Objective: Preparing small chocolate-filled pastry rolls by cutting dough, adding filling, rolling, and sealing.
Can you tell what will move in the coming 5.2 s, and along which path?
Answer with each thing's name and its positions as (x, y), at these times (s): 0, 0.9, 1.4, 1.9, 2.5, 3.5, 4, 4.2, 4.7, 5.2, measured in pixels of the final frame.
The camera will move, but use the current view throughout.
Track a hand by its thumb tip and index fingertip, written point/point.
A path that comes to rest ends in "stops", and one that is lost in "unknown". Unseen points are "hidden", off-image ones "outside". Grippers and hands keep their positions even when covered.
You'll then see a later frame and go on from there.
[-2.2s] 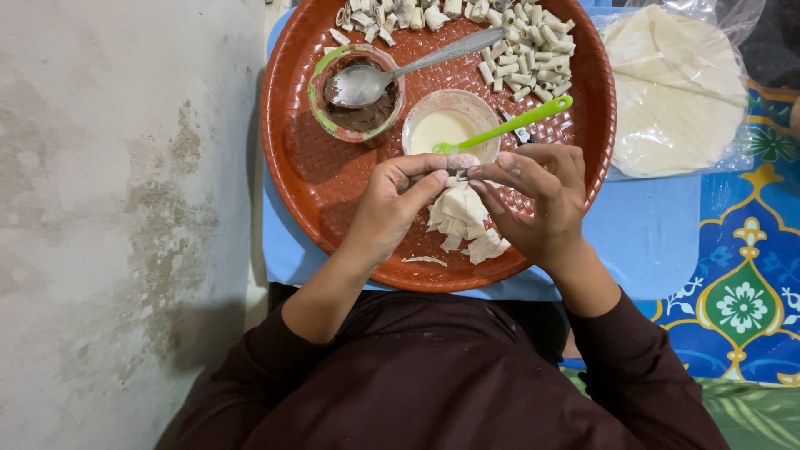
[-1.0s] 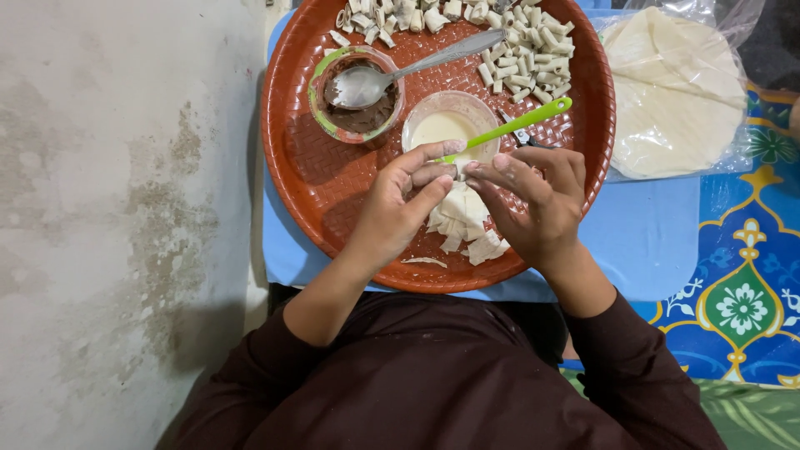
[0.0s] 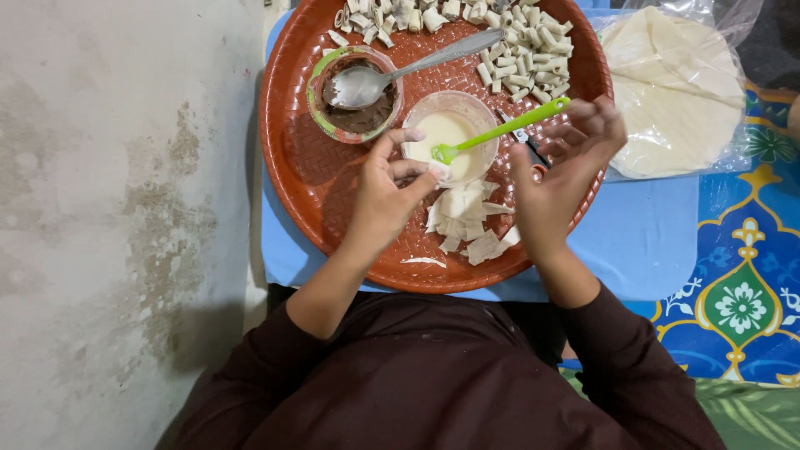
small pastry wrapper piece: (438, 171) (422, 185) (424, 186) (430, 187) (437, 170) (438, 163) (441, 161) (442, 163) (444, 159) (448, 154)
left hand: (435, 177)/(422, 137) (414, 185)/(394, 154) (414, 188)/(397, 155) (427, 191)/(411, 167) (432, 174)/(424, 150) (428, 166)/(429, 141) (428, 164)/(427, 138) (429, 169)/(430, 140) (429, 165)/(426, 133) (428, 162)/(425, 133)
right hand: (512, 141)/(583, 106) (526, 108)/(515, 114) (533, 105)/(521, 109) (515, 107)/(568, 73) (455, 176)/(457, 165) (457, 163)/(462, 147) (457, 166)/(463, 153) (460, 163)/(463, 151) (457, 164)/(464, 151) (462, 163)/(474, 149)

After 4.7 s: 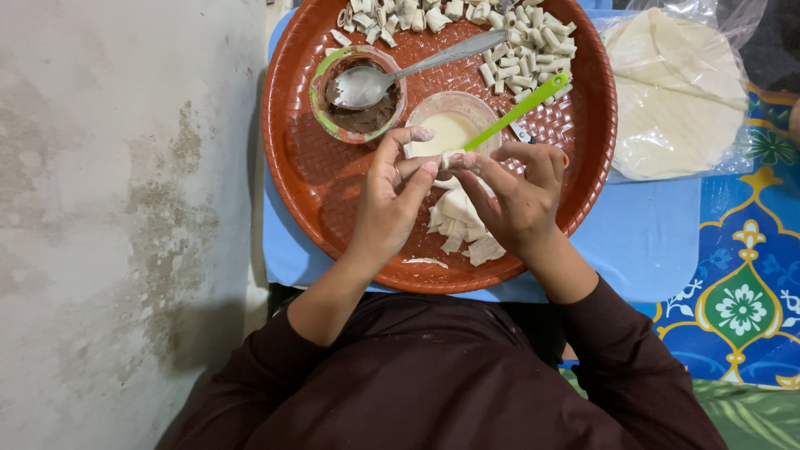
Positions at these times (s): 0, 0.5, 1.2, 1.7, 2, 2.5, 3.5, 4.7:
left hand: (433, 166)/(430, 135) (431, 164)/(428, 134) (432, 163)/(429, 132) (432, 165)/(427, 130) (440, 170)/(431, 135) (436, 169)/(431, 134) (440, 169)/(430, 133) (450, 164)/(447, 156)
right hand: (461, 166)/(468, 153) (466, 164)/(478, 151) (462, 161)/(476, 148) (462, 165)/(468, 151) (465, 160)/(476, 142) (461, 164)/(475, 146) (461, 163)/(479, 136) (515, 139)/(576, 88)

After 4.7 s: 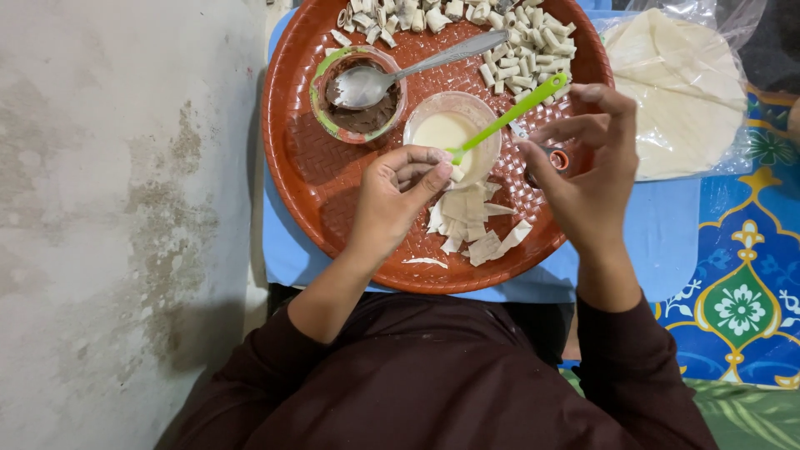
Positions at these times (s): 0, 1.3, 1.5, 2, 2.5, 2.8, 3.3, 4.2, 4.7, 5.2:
small pastry wrapper piece: (455, 172) (456, 167) (458, 167) (464, 173) (453, 174) (566, 16) hidden hidden hidden hidden
left hand: (450, 164)/(447, 156) (448, 172)/(453, 158) (450, 172)/(455, 158) (457, 180)/(461, 160) (445, 171)/(444, 149) (414, 159)/(415, 153) (416, 166)/(416, 173) (431, 179)/(429, 185) (478, 228)/(476, 181) (464, 208)/(462, 205)
right hand: (515, 139)/(576, 88) (557, 192)/(560, 143) (558, 198)/(562, 150) (525, 177)/(542, 142) (499, 152)/(518, 119) (571, 13)/(575, 7) (595, 58)/(608, 64) (489, 208)/(490, 202) (490, 216)/(489, 194) (493, 187)/(497, 161)

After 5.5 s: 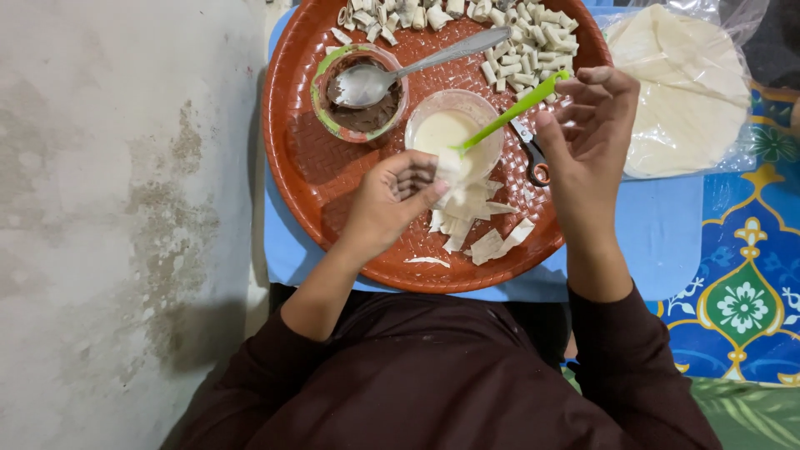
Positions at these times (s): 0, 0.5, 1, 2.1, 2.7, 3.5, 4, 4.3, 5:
metal spoon: (421, 65) (415, 61) (420, 78) (422, 84) (417, 72) (429, 53) (514, 141) (513, 157) (517, 170)
small pastry wrapper strip: (449, 172) (423, 165) (423, 167) (423, 166) (423, 166) (426, 164) (438, 171) (451, 169) (451, 162)
left hand: (444, 191)/(440, 169) (426, 166)/(420, 135) (421, 168)/(407, 128) (419, 170)/(403, 134) (421, 170)/(403, 136) (422, 171)/(417, 137) (431, 180)/(413, 130) (442, 186)/(426, 130) (435, 188)/(425, 131)
right hand: (536, 112)/(578, 83) (444, 42)/(427, 37) (457, 56)/(442, 59) (450, 64)/(434, 66) (449, 34)/(434, 39) outside (597, 131)/(575, 129) (604, 157)/(579, 155) (590, 179)/(581, 174)

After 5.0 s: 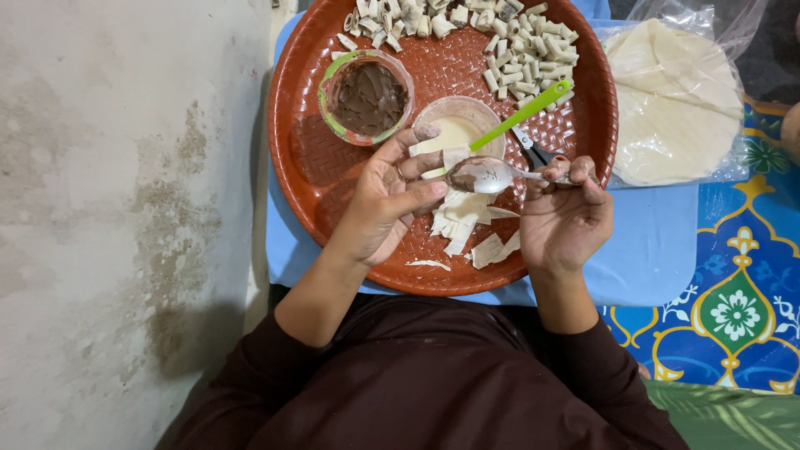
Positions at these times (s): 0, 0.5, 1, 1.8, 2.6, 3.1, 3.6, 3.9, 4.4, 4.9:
metal spoon: (519, 175) (526, 180) (472, 74) (425, 78) stops
left hand: (440, 190)/(431, 134) (441, 193)/(433, 134) (452, 195)/(439, 153) (440, 190)/(433, 147) (440, 188)/(445, 149) (443, 188)/(442, 148) (435, 178)/(438, 146) (437, 175)/(436, 142) stops
right hand: (590, 185)/(582, 180) (604, 189)/(597, 183) (549, 86)/(547, 84) (515, 137)/(513, 145) (464, 176)/(469, 176) (462, 177)/(472, 164) (460, 188)/(461, 166) (466, 184)/(466, 169) stops

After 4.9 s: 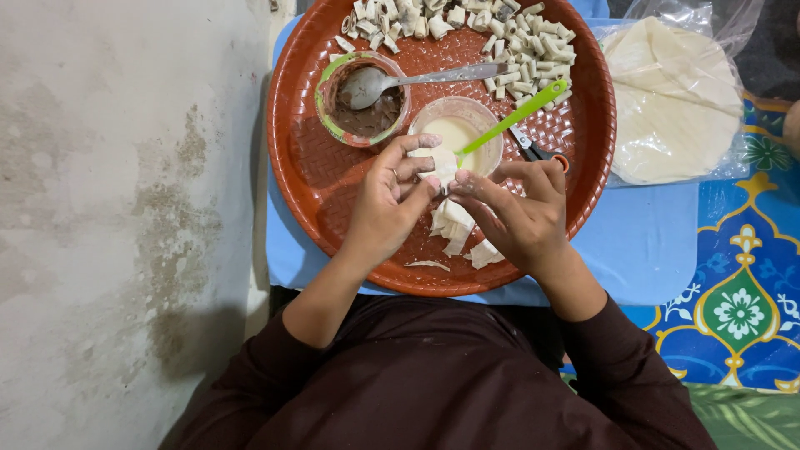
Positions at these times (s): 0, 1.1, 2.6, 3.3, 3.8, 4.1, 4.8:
green silicone brush: (505, 122) (505, 122) (505, 122) (505, 122) (505, 122) (501, 128) (518, 135)
small pastry wrapper strip: (445, 169) (444, 173) (448, 174) (452, 173) (436, 178) (432, 183) (428, 185)
left hand: (432, 181)/(430, 138) (435, 185)/(430, 140) (448, 194)/(425, 133) (442, 193)/(422, 133) (431, 180)/(406, 145) (428, 184)/(405, 148) (424, 184)/(399, 157)
right hand: (463, 188)/(461, 172) (459, 193)/(454, 182) (482, 169)/(533, 131) (450, 188)/(489, 114) (496, 129)/(574, 93) (507, 115)/(503, 110) (547, 112)/(539, 115)

